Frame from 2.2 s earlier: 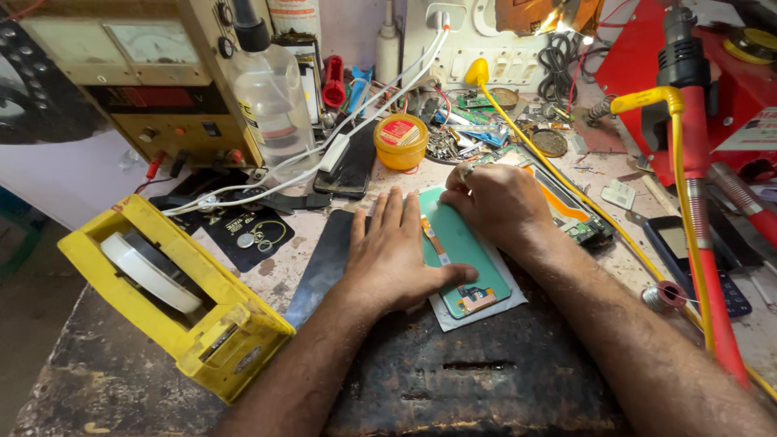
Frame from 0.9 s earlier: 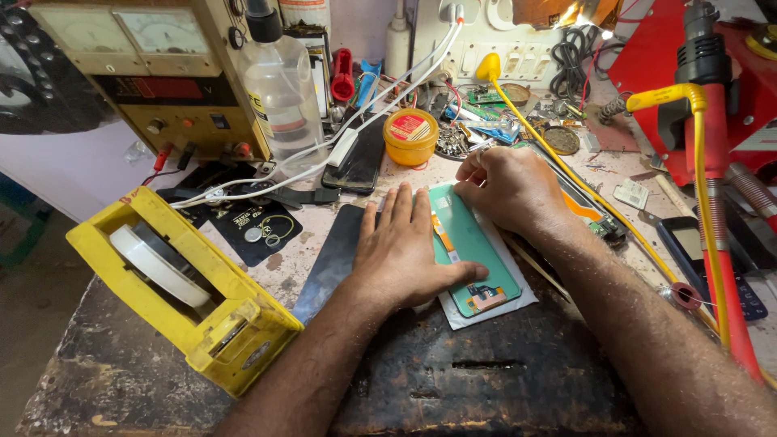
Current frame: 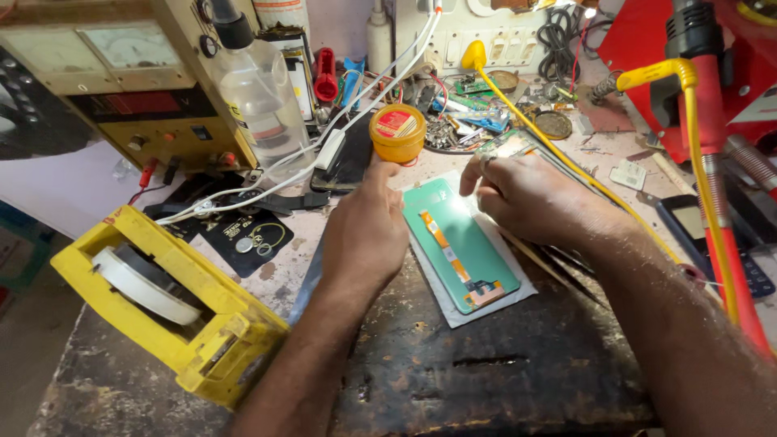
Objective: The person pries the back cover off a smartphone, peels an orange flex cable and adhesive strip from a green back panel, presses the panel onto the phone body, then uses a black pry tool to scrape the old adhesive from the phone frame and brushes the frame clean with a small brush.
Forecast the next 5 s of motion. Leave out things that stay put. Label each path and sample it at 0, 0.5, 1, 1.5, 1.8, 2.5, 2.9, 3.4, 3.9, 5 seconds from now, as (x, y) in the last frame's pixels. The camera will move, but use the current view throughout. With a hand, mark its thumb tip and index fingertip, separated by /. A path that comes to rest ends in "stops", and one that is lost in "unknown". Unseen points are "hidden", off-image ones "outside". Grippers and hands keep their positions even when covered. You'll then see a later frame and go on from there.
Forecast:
green display panel with orange flex cable: (459, 245) (457, 247) (429, 243) (434, 244) (434, 244) (434, 244) (434, 244) (431, 246) (430, 249) (433, 255)
white foam sheet: (463, 251) (460, 249) (422, 245) (433, 248) (433, 248) (433, 248) (433, 248) (431, 249) (430, 252) (433, 258)
left hand: (397, 198)/(392, 167) (403, 196)/(394, 181) (381, 191)/(376, 181) (457, 265)/(446, 226) (296, 330)/(116, 348) (206, 370)/(60, 335) (439, 201)/(418, 159) (439, 242)/(413, 184) (433, 232)/(410, 175) (385, 290)/(384, 158)
right hand: (485, 196)/(471, 187) (477, 223)/(477, 200) (456, 226)/(446, 199) (488, 236)/(491, 203) (472, 237)/(474, 190) (518, 191)/(518, 170) (566, 134)/(557, 133) (519, 207)/(549, 169) (541, 201)/(568, 164) (498, 251)/(506, 233)

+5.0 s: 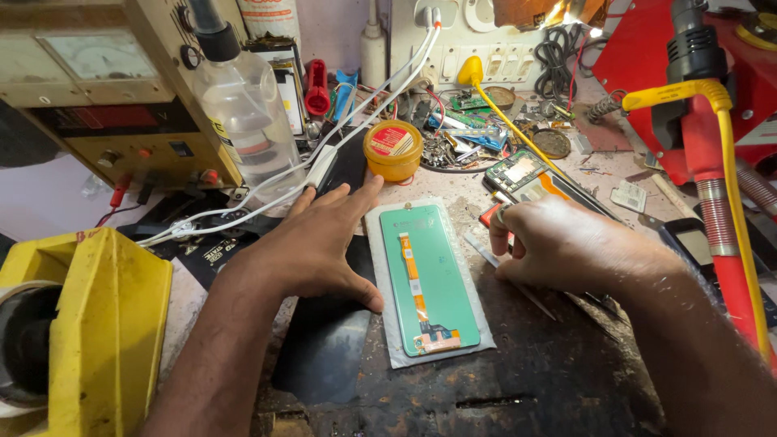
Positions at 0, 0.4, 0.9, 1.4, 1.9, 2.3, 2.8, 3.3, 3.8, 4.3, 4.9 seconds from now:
black and grey phone frame: (550, 200) (550, 200) (550, 200) (550, 200) (550, 200) (550, 200) (550, 200) (550, 200) (556, 208) (526, 177) (349, 114)
left hand: (379, 314)/(377, 175) (382, 315)/(378, 176) (359, 194)/(374, 158) (370, 189)/(366, 169) (373, 189)/(367, 170) (370, 212)/(370, 189) (388, 274)/(373, 220) (387, 249)/(377, 198) (389, 219)/(386, 202) (428, 199)/(387, 109) (297, 104)/(279, 91)
right hand: (496, 273)/(504, 254) (475, 207)/(478, 197) (497, 153)/(508, 164) (494, 192)/(500, 190) (488, 179)/(496, 182) (485, 186)/(486, 178) (418, 325)/(443, 214) (480, 223)/(499, 162) (556, 230)/(577, 180) (540, 196)/(534, 171) (458, 178)/(446, 182)

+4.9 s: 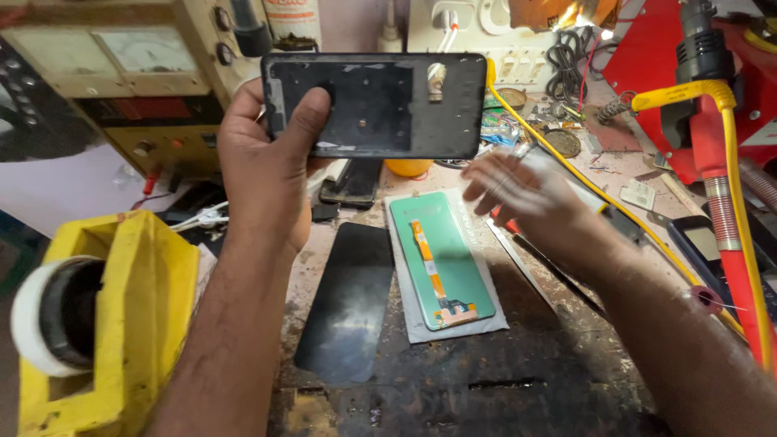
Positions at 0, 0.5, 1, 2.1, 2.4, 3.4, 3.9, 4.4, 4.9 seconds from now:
green display panel with orange flex cable: (441, 259) (463, 221) (476, 225) stops
white foam sheet: (443, 265) (466, 226) (478, 230) stops
black and grey phone frame: (374, 106) (355, 221) (415, 267) (417, 332) (419, 334) (413, 287) (414, 284) (420, 282) (422, 279)
black metal tweezers: (571, 281) (571, 281) hidden (576, 278) (578, 278) (612, 334) (585, 339) (571, 360) (564, 406)
left hand: (320, 99)/(302, 87) (344, 129)/(345, 120) (398, 196)/(409, 192) (409, 280)/(412, 248) (404, 282)/(406, 246) (414, 270)/(375, 209) (418, 270)/(383, 198) (425, 267)/(396, 196) (426, 266)/(406, 190)
right hand: (471, 173)/(458, 178) (440, 298)/(428, 235) (487, 243)/(488, 214) (582, 289)/(597, 274) (575, 295)/(587, 275) (562, 341)/(579, 313) (538, 348)/(561, 322) (512, 354)/(522, 339) (498, 366)/(503, 353)

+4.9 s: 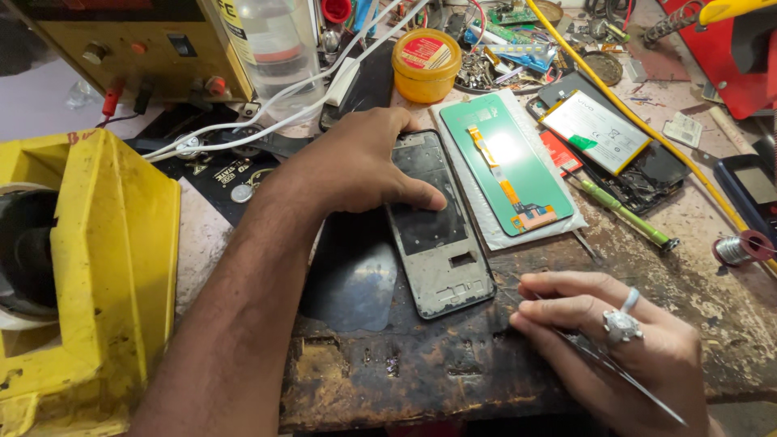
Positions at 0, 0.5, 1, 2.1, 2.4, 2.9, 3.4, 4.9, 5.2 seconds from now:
black metal tweezers: (607, 362) (606, 363) (579, 371) (626, 301) (616, 308) (603, 311) (518, 201) (480, 112) (489, 114)
left hand: (439, 211)/(416, 126) (444, 206)/(420, 124) (454, 196)/(426, 110) (438, 214)/(410, 129) (441, 213)/(421, 127) (438, 215)/(425, 147) (439, 216)/(413, 148) (433, 216)/(395, 126) (431, 215)/(395, 123)
right hand: (517, 316)/(525, 303) (530, 332)/(540, 321) (523, 335)/(529, 320) (546, 310)/(573, 280) (540, 314)/(565, 290) (529, 310)/(547, 297) (489, 212)/(491, 210) (446, 140)/(455, 129) (454, 148)/(464, 139)

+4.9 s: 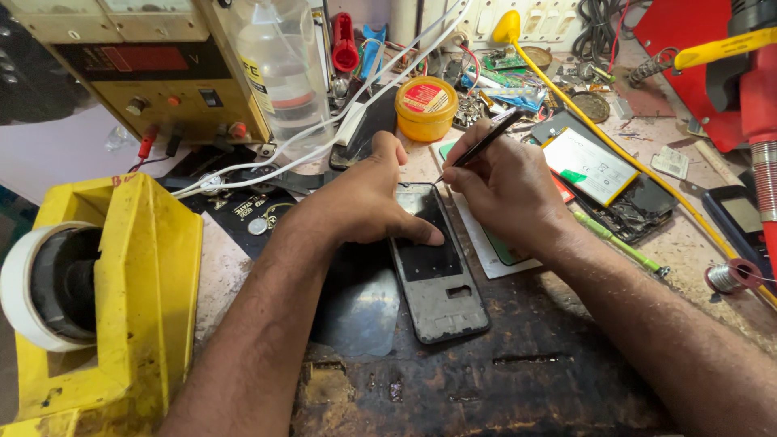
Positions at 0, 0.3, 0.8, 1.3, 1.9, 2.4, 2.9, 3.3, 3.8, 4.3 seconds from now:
black and grey phone frame: (435, 262) (434, 262) (433, 259) (437, 261) (435, 261) (436, 256) (433, 251) (441, 247) (444, 247) (460, 272)
black metal tweezers: (478, 147) (487, 148) (553, 255) (491, 162) (480, 145) (567, 265) (583, 311) (515, 322) (516, 313) (572, 307)
left hand: (436, 244)/(400, 159) (434, 243)/(400, 157) (436, 242)/(411, 180) (436, 244)/(413, 182) (435, 243)/(411, 184) (436, 238)/(410, 180) (440, 234)/(409, 162) (452, 230)/(420, 149) (452, 234)/(425, 163) (471, 238)/(478, 182)
right hand: (447, 172)/(455, 162) (455, 180)/(464, 171) (501, 287)/(512, 282) (458, 186)/(466, 179) (452, 174)/(461, 164) (514, 290)/(521, 279) (516, 326)/(526, 313) (456, 341)/(459, 329) (462, 336)/(459, 322) (525, 340)/(527, 313)

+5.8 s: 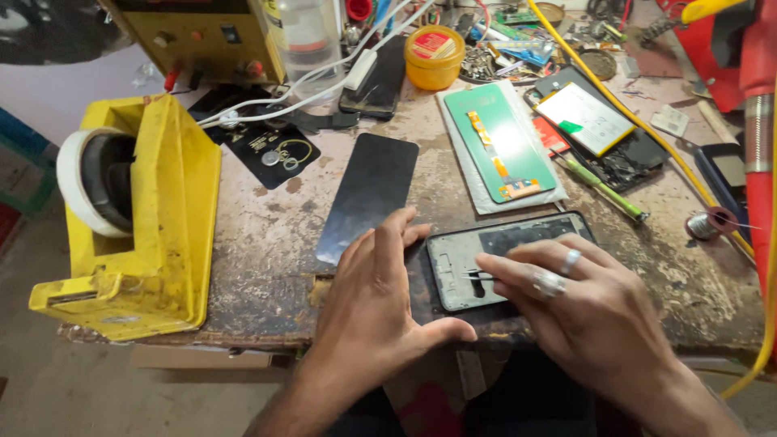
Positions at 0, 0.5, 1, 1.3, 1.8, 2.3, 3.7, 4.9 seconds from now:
black and grey phone frame: (512, 261) (521, 261) (521, 261) (522, 261) (522, 266) (523, 265) (527, 279) (532, 280)
black metal tweezers: (488, 274) (464, 269) (460, 271) hidden hidden hidden (468, 257) hidden
left hand: (469, 340)/(410, 213) (464, 325)/(406, 216) (467, 323)/(407, 218) (465, 323)/(408, 218) (463, 321)/(411, 220) (466, 322)/(415, 238) (483, 353)/(431, 234) (474, 324)/(465, 273)
right hand: (508, 291)/(488, 259) (488, 279)/(463, 261) (485, 281)/(460, 263) (489, 287)/(462, 269) (491, 301)/(464, 282) (477, 271)/(450, 253) (487, 274)/(479, 254) (492, 318)/(473, 288)

